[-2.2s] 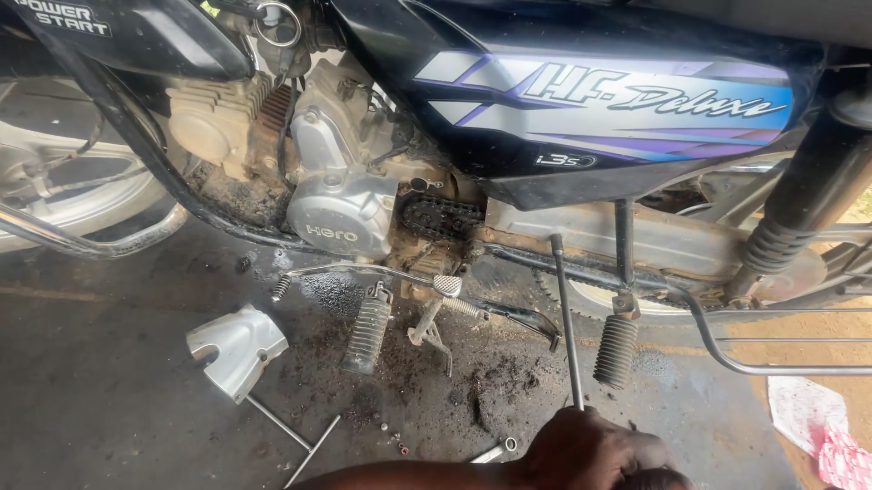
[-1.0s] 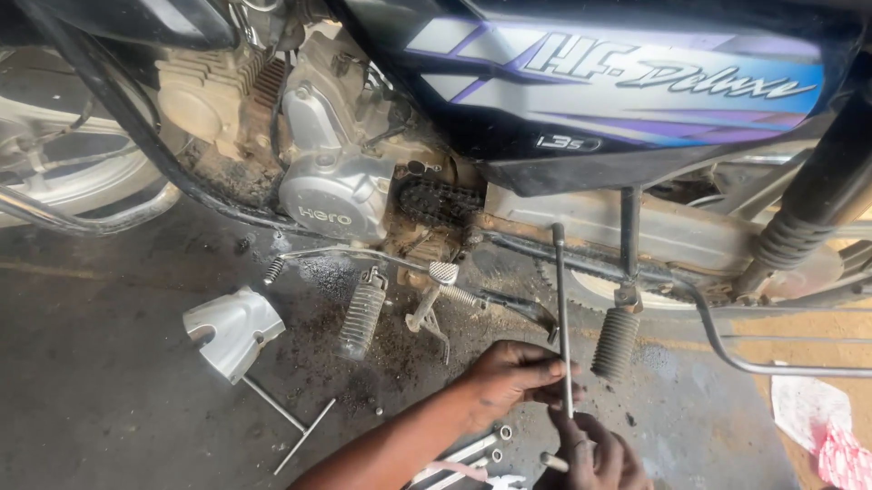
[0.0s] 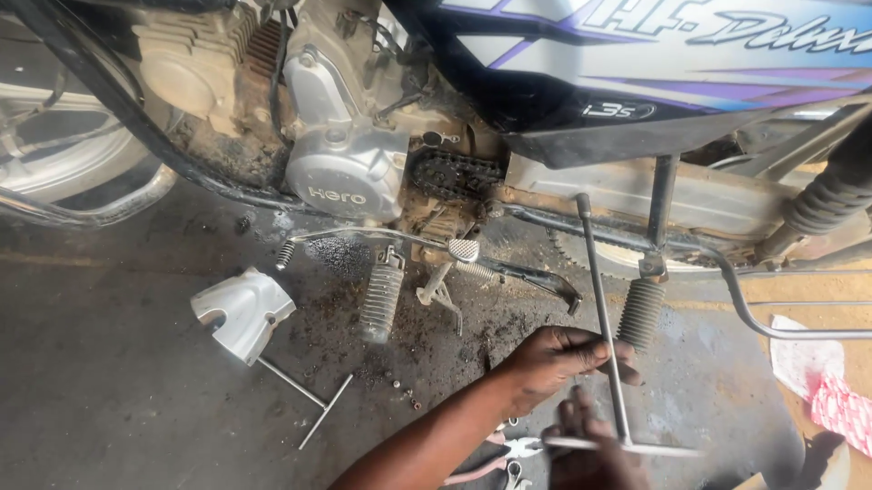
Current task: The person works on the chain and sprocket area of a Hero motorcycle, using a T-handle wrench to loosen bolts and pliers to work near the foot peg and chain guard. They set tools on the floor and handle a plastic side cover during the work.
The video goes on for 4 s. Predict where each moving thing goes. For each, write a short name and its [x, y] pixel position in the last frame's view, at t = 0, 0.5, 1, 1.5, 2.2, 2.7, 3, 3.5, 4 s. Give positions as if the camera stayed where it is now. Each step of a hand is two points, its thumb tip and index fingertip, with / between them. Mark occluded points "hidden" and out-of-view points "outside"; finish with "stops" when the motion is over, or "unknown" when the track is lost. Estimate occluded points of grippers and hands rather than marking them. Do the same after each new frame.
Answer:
long T-handle socket wrench: [604, 323] [644, 311] [624, 313] [622, 315] [635, 318] [643, 323] [623, 318] [567, 352] [390, 450]
left hand: [606, 354]/[624, 358] [590, 339]/[611, 340] [588, 341]/[611, 340] [589, 341]/[614, 339] [580, 337]/[604, 336] [563, 330]/[587, 327] [579, 333]/[599, 332] [512, 395]/[518, 400] [345, 459]/[345, 454]

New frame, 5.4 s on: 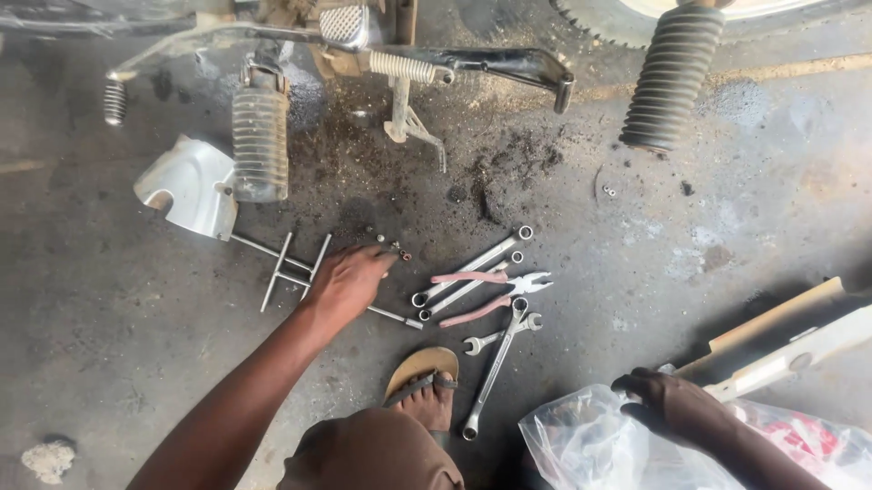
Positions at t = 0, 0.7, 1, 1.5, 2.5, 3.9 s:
pink-handled pliers: [501, 289] [546, 309] [602, 306] [533, 319] stops
left hand: [373, 269]/[391, 256] [482, 302]/[469, 301] [532, 323]/[520, 332] [545, 283]/[531, 265] outside outside
right hand: [628, 404]/[616, 380] [590, 366]/[594, 344] [572, 359]/[553, 326] [683, 268]/[664, 262] outside outside

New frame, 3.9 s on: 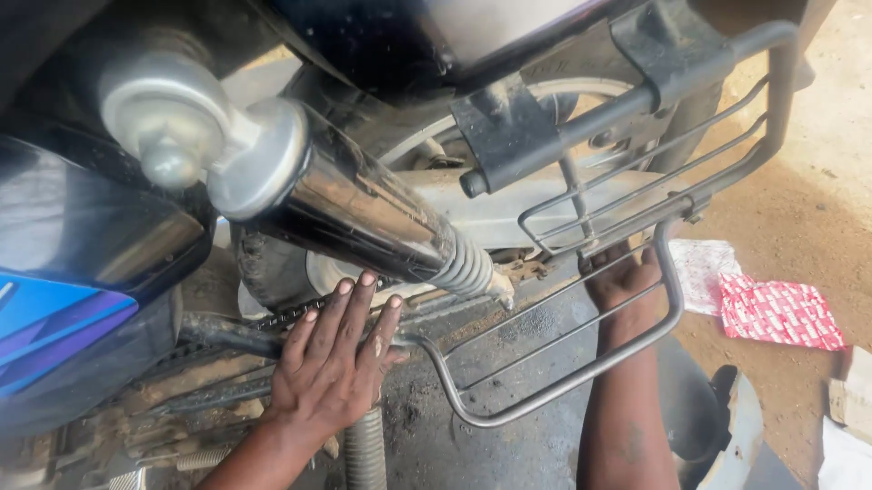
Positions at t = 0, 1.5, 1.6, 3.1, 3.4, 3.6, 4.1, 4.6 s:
silver upper chain guard: [497, 211] hidden hidden outside outside outside hidden hidden
silver lower chain guard with black inside: [729, 442] [729, 442] [729, 442] outside hidden hidden hidden hidden

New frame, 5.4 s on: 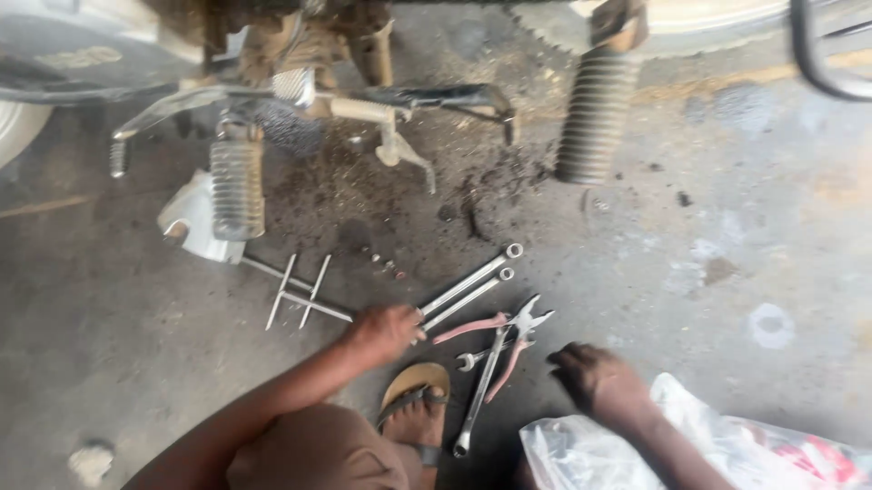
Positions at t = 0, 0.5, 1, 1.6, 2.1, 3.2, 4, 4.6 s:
pink-handled pliers: [512, 331] [519, 353] [544, 274] [554, 213] [550, 216] [539, 116] [584, 129] [612, 138]
left hand: [420, 339]/[413, 320] [476, 377]/[459, 374] [522, 392]/[520, 383] [454, 325]/[457, 287] [528, 336]/[529, 280] [532, 228]/[509, 129] [479, 173]/[478, 101] [463, 166]/[478, 102]
right hand: [555, 375]/[552, 361] [554, 396]/[560, 381] [566, 354]/[564, 330] [588, 238]/[587, 228] [562, 248]/[566, 231] [555, 105]/[527, 130] [571, 153]/[556, 159] [606, 144]/[590, 162]

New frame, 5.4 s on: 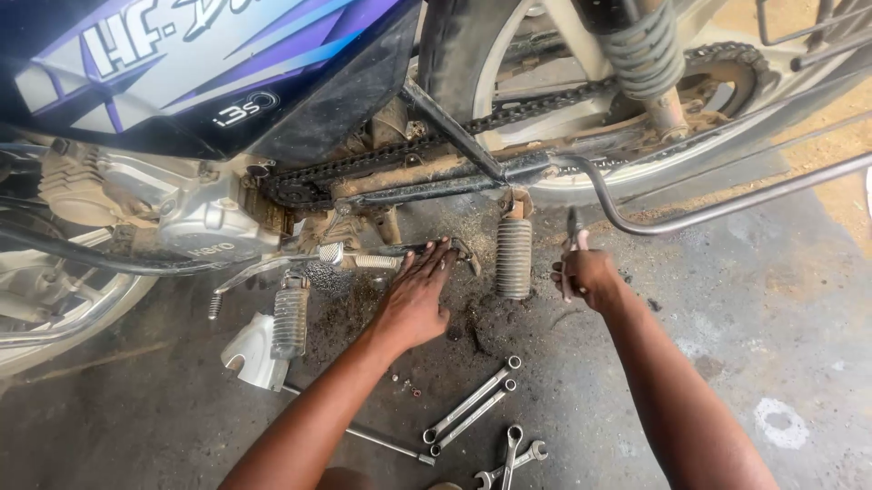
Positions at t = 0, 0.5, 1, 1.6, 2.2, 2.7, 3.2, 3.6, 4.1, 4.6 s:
pink-handled pliers: [574, 246] [554, 261] [500, 248] [498, 247] [496, 252] [488, 244] stops
left hand: [438, 307]/[445, 247] [437, 299]/[438, 250] [460, 193]/[462, 193] [484, 185]/[483, 183] stops
right hand: [572, 250]/[563, 253] [552, 278]/[545, 273] [520, 283]/[511, 268] [517, 261]/[495, 263] [516, 275]/[494, 267] [517, 255]/[479, 252] [514, 252]/[479, 248] [513, 251]/[477, 251] [511, 253]/[482, 263] [511, 248]/[475, 260]

